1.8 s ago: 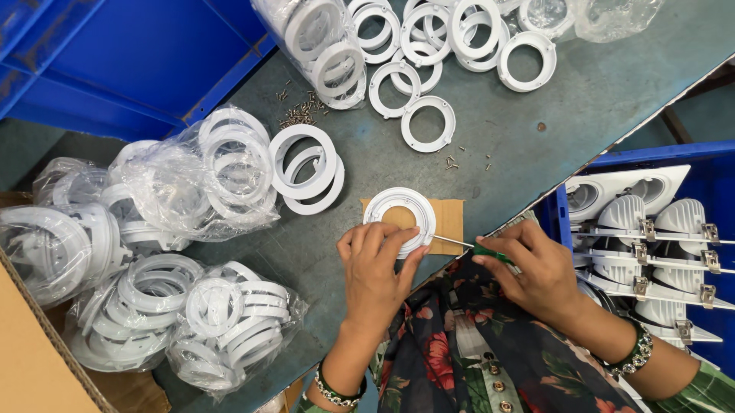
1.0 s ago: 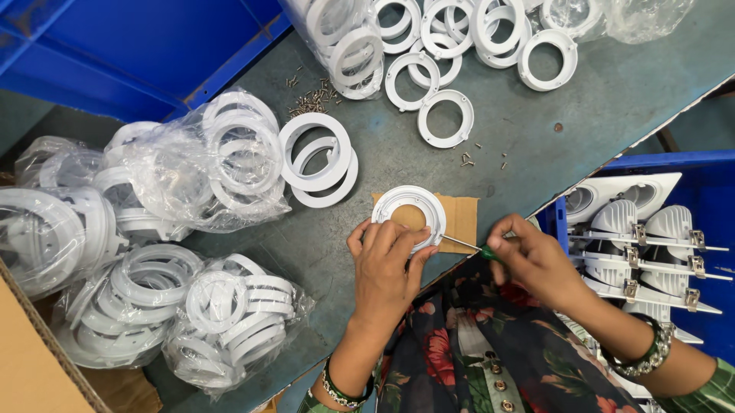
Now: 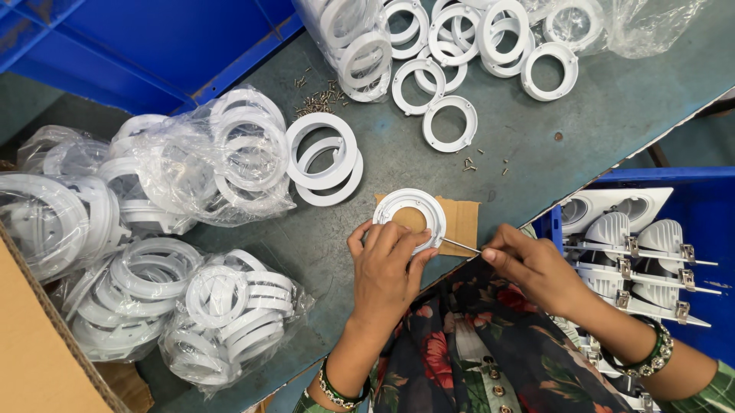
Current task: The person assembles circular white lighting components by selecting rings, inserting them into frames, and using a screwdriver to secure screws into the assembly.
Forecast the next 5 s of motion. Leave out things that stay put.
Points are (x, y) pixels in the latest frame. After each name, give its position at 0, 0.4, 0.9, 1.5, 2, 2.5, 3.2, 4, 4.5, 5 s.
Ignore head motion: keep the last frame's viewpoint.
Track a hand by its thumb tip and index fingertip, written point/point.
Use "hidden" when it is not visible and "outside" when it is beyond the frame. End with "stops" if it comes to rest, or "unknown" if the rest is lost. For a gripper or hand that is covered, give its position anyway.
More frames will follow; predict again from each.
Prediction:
green-handled screwdriver: (483, 252) (507, 242) (514, 228) (529, 141) (522, 120) (530, 109) (530, 107) (570, 98) (557, 124) (551, 127)
white two-ring light assembly: (410, 223) (410, 224) (384, 203) (388, 154) outside outside outside outside stops
large white outer ring frame: (320, 150) (320, 150) (320, 150) (320, 150) (320, 150) (320, 150) (320, 150) (320, 150) (320, 150) (252, 134)
left hand: (436, 252)/(427, 235) (435, 250)/(424, 233) (342, 217)/(365, 203) (398, 159)/(397, 141) outside outside outside (396, 173)/(397, 151) (309, 154)/(299, 131) (274, 143)/(266, 119)
right hand: (487, 252)/(495, 260) (506, 251)/(504, 240) (503, 238)/(500, 226) (514, 156)/(511, 148) (511, 128)/(517, 119) (522, 116)/(530, 107) (509, 103)/(532, 123) (543, 89)/(532, 93) (548, 102)/(498, 105) (527, 113)/(494, 113)

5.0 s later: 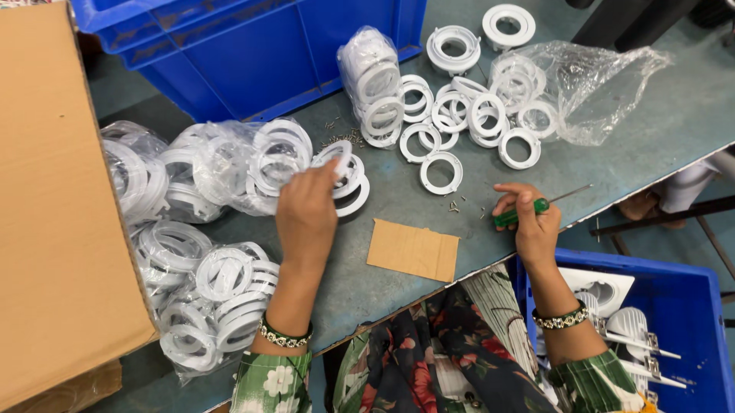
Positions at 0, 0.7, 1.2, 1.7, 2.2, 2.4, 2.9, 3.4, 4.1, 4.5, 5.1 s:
green-handled screwdriver: (542, 204) (539, 212) (501, 223) (487, 200) (492, 208) (495, 210) (494, 211) (490, 210) (461, 243) (457, 241) (493, 209)
large white outer ring frame: (331, 164) (424, 242) (443, 253) (433, 225) (434, 224) (438, 226) (437, 226) (441, 228) (405, 237) (409, 231) (447, 215)
left hand: (335, 178)/(334, 159) (394, 225)/(406, 210) (402, 232)/(423, 227) (376, 212)/(416, 229) (382, 212)/(408, 238) (388, 217)/(410, 239) (388, 217)/(410, 239) (393, 217)/(415, 237) (390, 210)/(389, 231) (424, 241)/(378, 197) (419, 236)/(413, 200)
right hand: (525, 190)/(499, 189) (517, 197)/(499, 197) (468, 211)/(470, 216) (478, 177)/(456, 183) (476, 194)/(451, 200) (479, 196)/(454, 202) (478, 197)/(453, 205) (475, 195)/(448, 206) (438, 232)/(418, 233) (439, 231)/(422, 212) (485, 192)/(460, 203)

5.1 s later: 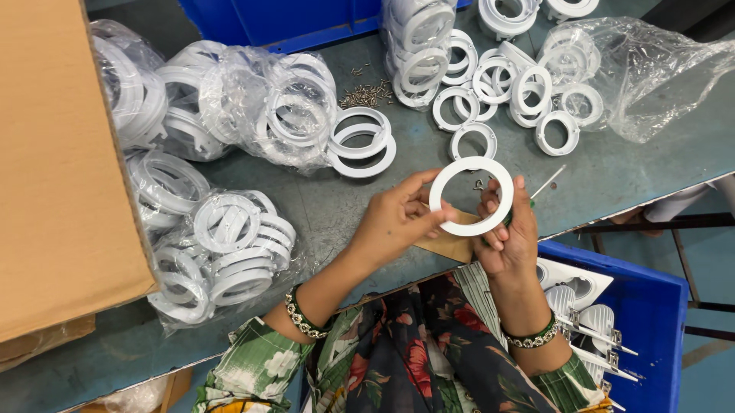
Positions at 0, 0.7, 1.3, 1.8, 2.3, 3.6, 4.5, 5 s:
green-handled screwdriver: (528, 201) (522, 206) (521, 211) (519, 213) (521, 212) (529, 211) (519, 208) (520, 208)
large white outer ring frame: (471, 196) (458, 207) (450, 211) (449, 212) (451, 210) (470, 210) (442, 172) (441, 173)
left hand: (450, 216)/(448, 175) (428, 189)/(437, 191) (421, 193)/(431, 194) (417, 192)/(430, 195) (422, 195)/(434, 194) (432, 190)/(451, 191) (405, 167)/(420, 156) (404, 169)/(420, 158)
right hand: (524, 180)/(493, 187) (514, 187)/(483, 195) (505, 193)/(479, 202) (504, 195)/(477, 202) (507, 194)/(481, 202) (526, 192)/(497, 202) (501, 191)/(479, 167) (503, 192)/(478, 172)

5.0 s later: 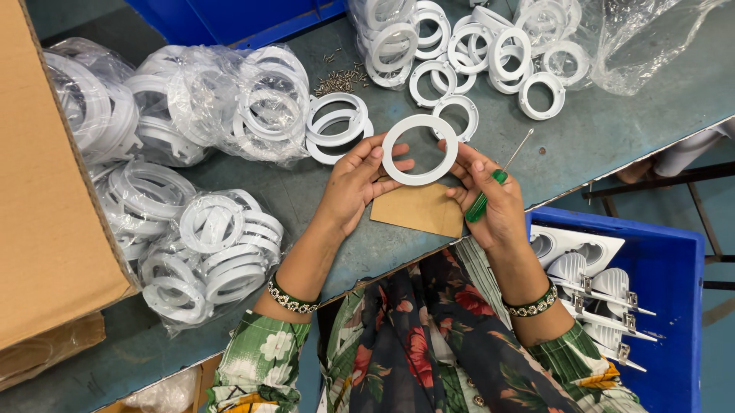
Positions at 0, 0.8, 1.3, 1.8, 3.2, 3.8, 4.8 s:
green-handled screwdriver: (500, 176) (528, 218) (542, 210) (543, 205) (472, 232) (475, 232) (534, 217)
large white outer ring frame: (420, 150) (422, 207) (425, 209) (425, 209) (425, 212) (425, 213) (434, 219)
small white inner ring: (455, 118) (455, 118) (455, 119) (431, 152) (422, 212) (422, 212) (433, 219)
left hand: (379, 150)/(396, 137) (399, 212)/(411, 195) (445, 140)/(454, 131) (420, 165)/(420, 156) (414, 248)/(428, 234) (407, 242)/(421, 234) (466, 182)/(465, 170)
right hand: (479, 161)/(455, 144) (498, 206)/(493, 200) (526, 189)/(518, 183) (525, 184)/(515, 180) (443, 244)/(464, 181) (444, 243)/(457, 192) (526, 231)/(527, 200)

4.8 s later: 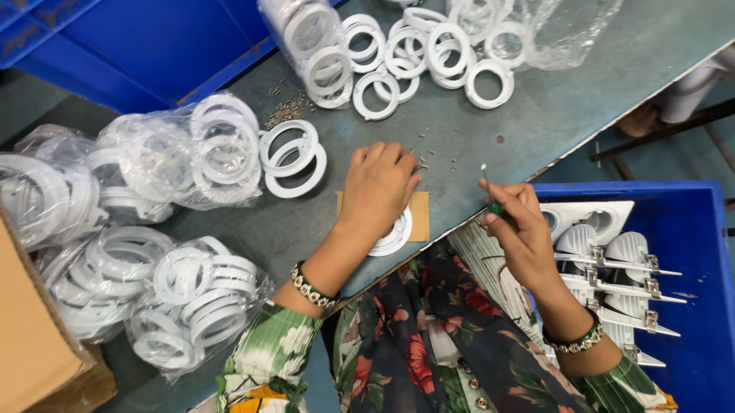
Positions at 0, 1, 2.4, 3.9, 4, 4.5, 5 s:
green-handled screwdriver: (493, 202) (477, 209) (464, 214) (456, 234) (454, 234) (454, 239) (450, 244)
large white outer ring frame: (384, 226) (384, 226) (387, 228) (383, 216) (381, 217) (367, 216) (363, 217)
small white inner ring: (385, 226) (385, 226) (387, 227) (383, 217) (382, 218) (370, 216) (367, 217)
small metal screw: hidden (428, 208) (412, 214) (413, 228) (412, 229) (418, 235) (416, 240)
left hand: (418, 181)/(414, 169) (420, 213)/(428, 204) (412, 220)/(409, 182) (404, 245)/(397, 223) (403, 245)/(395, 222) (388, 247)/(380, 224) (382, 247)/(375, 226)
right hand: (488, 217)/(482, 186) (485, 212)/(475, 202) (472, 219)/(469, 211) (464, 240)/(461, 226) (464, 239)/(459, 225) (458, 246)/(463, 233) (451, 248)/(458, 234)

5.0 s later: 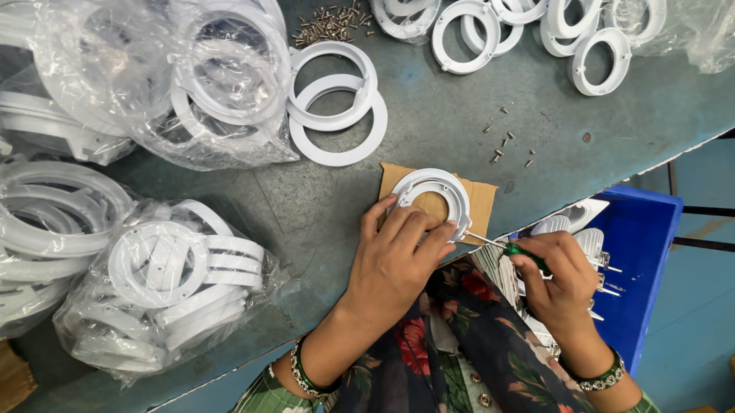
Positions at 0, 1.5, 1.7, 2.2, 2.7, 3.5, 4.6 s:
green-handled screwdriver: (509, 248) (519, 243) (521, 239) (494, 250) (523, 266) (521, 267) (564, 269)
large white outer ring frame: (430, 208) (393, 195) (401, 190) (376, 195) (463, 227) (441, 223) (442, 227)
small white inner ring: (430, 206) (393, 196) (401, 191) (375, 196) (463, 225) (441, 223) (442, 227)
small metal screw: (465, 233) (476, 228) (481, 224) (458, 232) hidden hidden hidden
left hand: (452, 252)/(451, 226) (408, 234)/(408, 216) (413, 231)/(414, 213) (388, 235)/(389, 217) (489, 264)/(482, 238) (465, 251)/(461, 230) (525, 183)/(523, 173)
right hand: (508, 252)/(523, 241) (510, 259)/(529, 242) (515, 253)/(529, 238) (497, 248)/(500, 231) (524, 278)/(526, 250) (520, 281)/(516, 254) (559, 281)/(564, 257)

